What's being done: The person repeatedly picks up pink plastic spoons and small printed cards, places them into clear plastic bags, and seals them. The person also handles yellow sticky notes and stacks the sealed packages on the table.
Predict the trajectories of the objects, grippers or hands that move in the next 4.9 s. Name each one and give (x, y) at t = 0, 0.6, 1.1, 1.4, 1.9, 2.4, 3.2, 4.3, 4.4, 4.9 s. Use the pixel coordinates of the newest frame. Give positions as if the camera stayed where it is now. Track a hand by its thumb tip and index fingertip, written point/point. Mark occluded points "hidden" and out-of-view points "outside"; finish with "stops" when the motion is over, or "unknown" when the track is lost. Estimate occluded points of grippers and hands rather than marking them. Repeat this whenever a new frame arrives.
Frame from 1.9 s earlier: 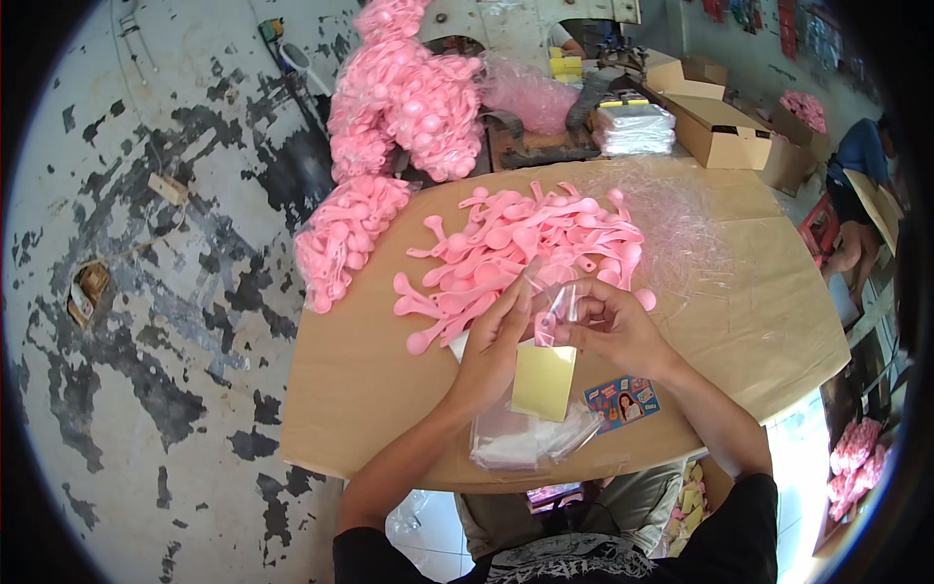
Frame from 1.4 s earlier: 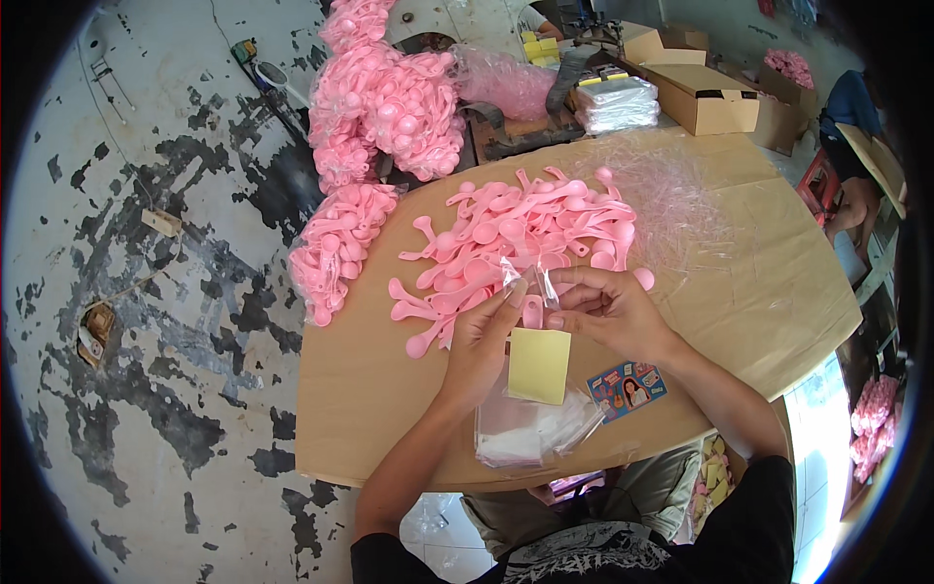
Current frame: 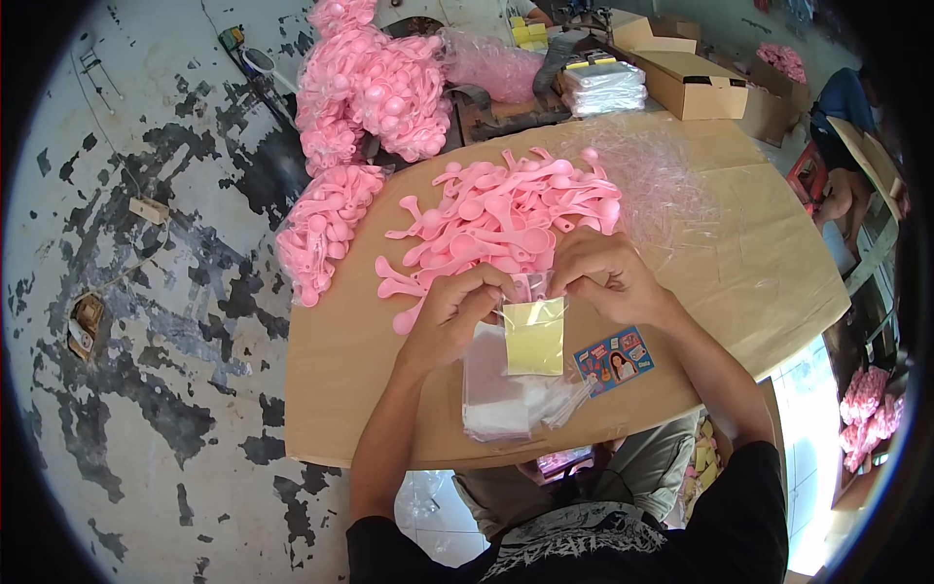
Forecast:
clear bag packed with pink spoon and yellow-backed card: (534, 324) (564, 290) hidden hidden hidden hidden hidden hidden hidden hidden
clear plastic bag: hidden hidden hidden hidden (562, 274) (507, 238) (492, 269) (530, 309) (540, 309) (509, 279)
blue printed card with yellow back: (613, 361) (613, 361) (613, 361) (613, 361) (613, 361) (613, 361) (566, 279) (523, 310) (521, 310) (476, 280)
left hand: (501, 291)/(513, 291) (511, 288)/(492, 252) (477, 283)/(472, 274) (510, 402)/(507, 369) (503, 400)/(513, 370) (507, 239)/(531, 234) (513, 258)/(521, 249) (549, 302)/(553, 261) (553, 313)/(548, 277) (511, 274)/(498, 249)
right hand: (574, 284)/(554, 288) (568, 263)/(552, 235) (616, 337)/(613, 328) (546, 353)/(557, 341) (579, 272)/(574, 274) (597, 338)/(583, 306) (574, 281)/(559, 277) (562, 297)/(557, 297) (569, 294)/(565, 295) (588, 276)/(568, 254)

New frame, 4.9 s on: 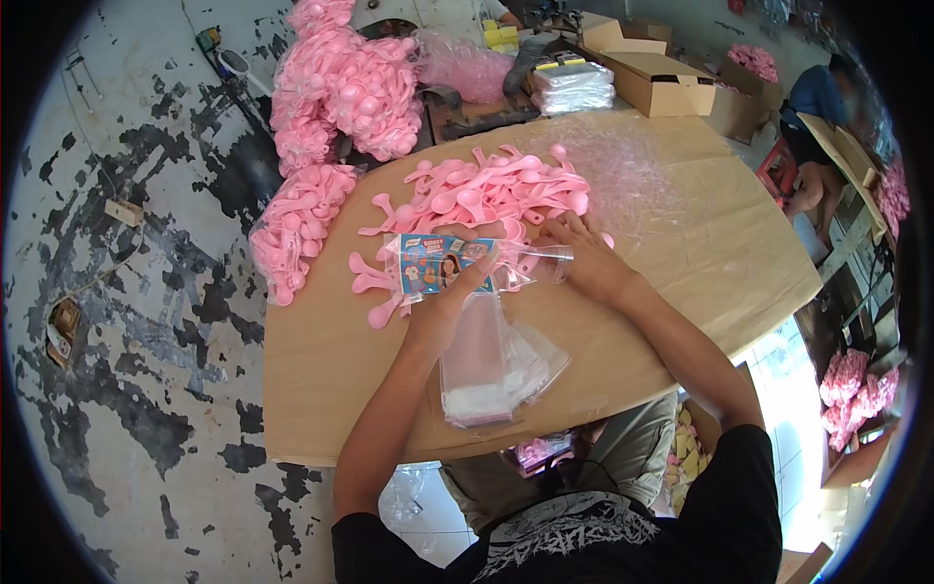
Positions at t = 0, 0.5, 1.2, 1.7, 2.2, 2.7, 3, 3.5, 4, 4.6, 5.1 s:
clear plastic bag: (479, 266) (438, 252) (477, 261) (523, 197) (503, 293) (493, 299) (490, 314) (492, 305) (494, 308) (514, 289) (532, 301)
blue printed card with yellow back: (447, 267) (411, 255) (434, 267) (473, 298) (518, 333) (501, 332) (493, 346) (494, 329) (494, 334) (516, 307) (533, 317)
pink plastic spoon: hidden (566, 224) (496, 253) (524, 202) (484, 287) (472, 285) (468, 294) (476, 275) (476, 281) (494, 261) (506, 263)
left hand: (480, 261)/(467, 238) (434, 240)/(424, 202) (491, 257)/(479, 222) (416, 229)/(447, 206) (520, 330)/(524, 291) (451, 247)/(467, 227) (450, 255)/(464, 233) (450, 238)/(471, 221) (457, 241)/(478, 239) (476, 254)/(493, 237) (482, 266)/(496, 245)
right hand: (555, 265)/(535, 245) (588, 213)/(575, 215) (550, 261)/(542, 246) (569, 136)/(584, 133) (460, 199)/(459, 186) (469, 224)/(459, 206) (473, 244)/(467, 226) (584, 133)/(588, 143) (545, 224)/(532, 187) (514, 258)/(500, 244) (526, 253)/(506, 240)

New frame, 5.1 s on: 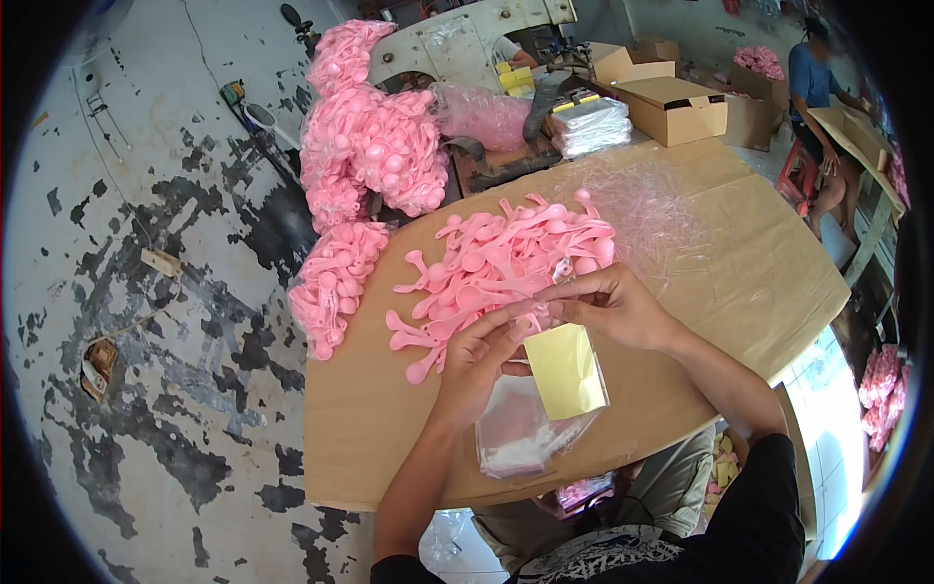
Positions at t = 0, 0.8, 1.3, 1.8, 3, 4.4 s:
clear plastic bag: (563, 355) (554, 363) (578, 311) hidden hidden hidden
blue printed card with yellow back: (565, 371) (554, 374) (580, 323) hidden hidden hidden
left hand: (514, 324)/(527, 302) (529, 338)/(528, 333) (506, 309)/(490, 284) (544, 354)/(544, 339) (520, 464)/(500, 450) (490, 517)/(478, 489)
right hand: (556, 309)/(536, 297) (596, 313)/(587, 328) (599, 283)/(576, 267) (755, 476)/(752, 475) (560, 99)/(561, 98) (553, 102)/(567, 92)

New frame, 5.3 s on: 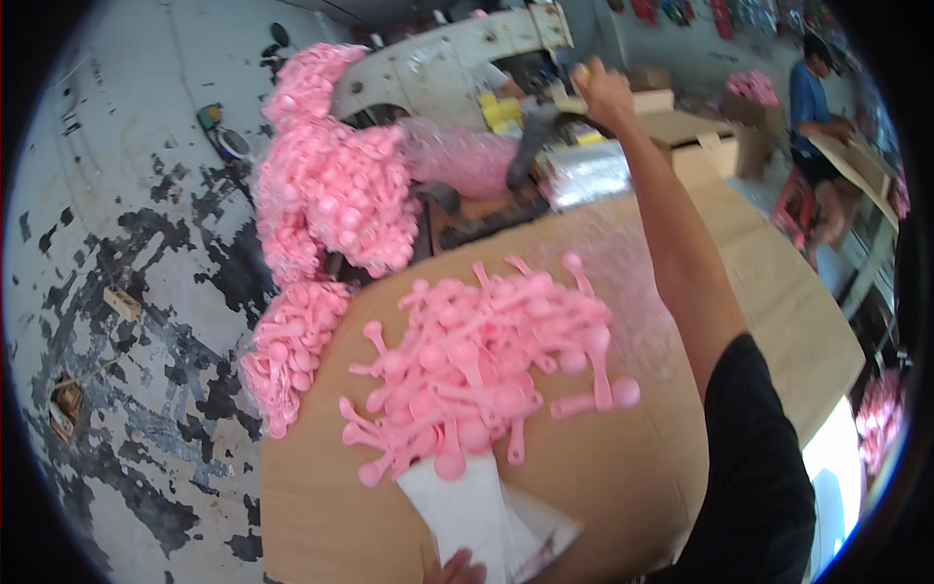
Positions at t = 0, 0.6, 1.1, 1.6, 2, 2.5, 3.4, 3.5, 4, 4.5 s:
banded bundle of printed cards: (585, 76) (564, 117) (482, 237) (472, 247) (501, 223) (583, 442) (568, 439) (568, 437) (553, 436) (553, 436)
left hand: (483, 580)/(469, 556) outside/(418, 561) (511, 373)/(434, 227) (439, 340)/(389, 228) (504, 357)/(409, 215) (551, 469)/(555, 371) (569, 469)/(569, 408) (570, 471)/(571, 411) (557, 469)/(563, 411) (563, 475)/(590, 424)
right hand: (560, 79)/(574, 73) (666, 23)/(590, 42) (518, 146)/(429, 135) (498, 296)/(437, 186) (452, 293)/(458, 170) (614, 465)/(567, 413) (610, 460)/(591, 408) (611, 460)/(594, 409) (623, 456)/(588, 408) (603, 447)/(582, 386)

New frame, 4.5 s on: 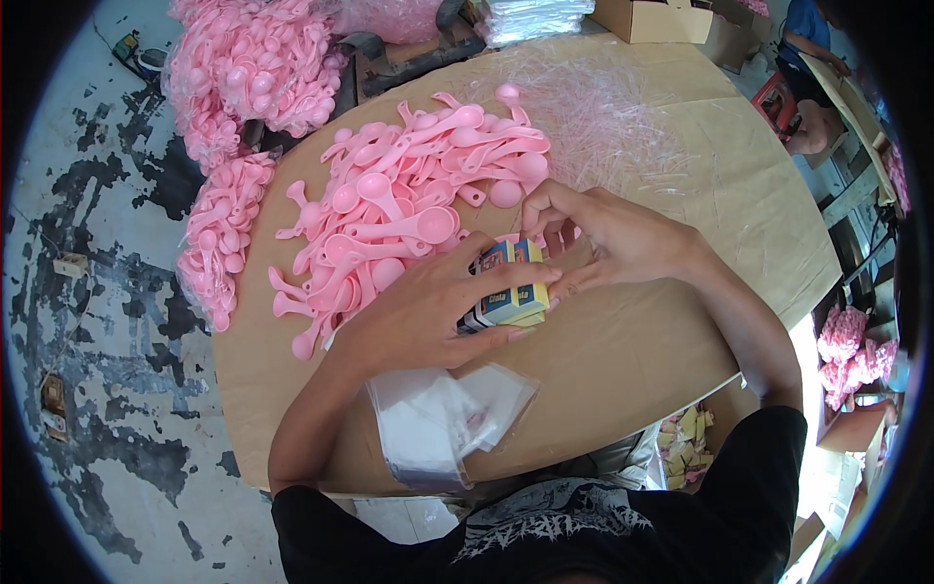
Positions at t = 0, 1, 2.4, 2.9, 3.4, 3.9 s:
left hand: (507, 335)/(539, 274) (506, 343)/(526, 268) (502, 328)/(515, 277) (511, 343)/(516, 256) (521, 338)/(531, 276) (519, 342)/(512, 275)
right hand: (555, 305)/(528, 226) (555, 311)/(542, 251) (543, 303)/(540, 254) (546, 302)/(543, 244) (543, 318)/(528, 240) (544, 323)/(525, 243)

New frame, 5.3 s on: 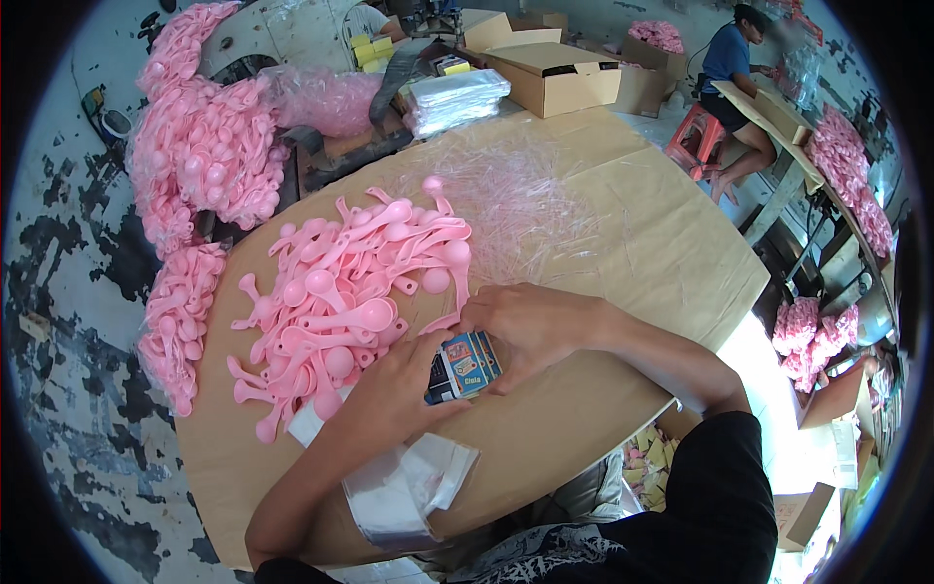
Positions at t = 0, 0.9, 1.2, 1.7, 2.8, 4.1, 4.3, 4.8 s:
banded bundle of printed cards: (460, 368) (455, 357) (456, 355) (447, 351) (447, 354) (454, 340) stops
small stack of blue printed cards: hidden (482, 346) (486, 341) (504, 302) (514, 394) stops
left hand: (462, 405)/(447, 326) (461, 395)/(436, 322) (464, 391)/(441, 317) (456, 387)/(434, 317) (460, 387)/(436, 316) (448, 379)/(433, 313) (444, 378)/(434, 314) (456, 380)/(440, 311)
right hand: (497, 384)/(471, 331) (493, 375)/(467, 325) (503, 369)/(470, 319) (541, 323)/(515, 273) (486, 367)/(455, 340) (503, 351)/(481, 317) (502, 351)/(480, 318) (495, 364)/(471, 328)

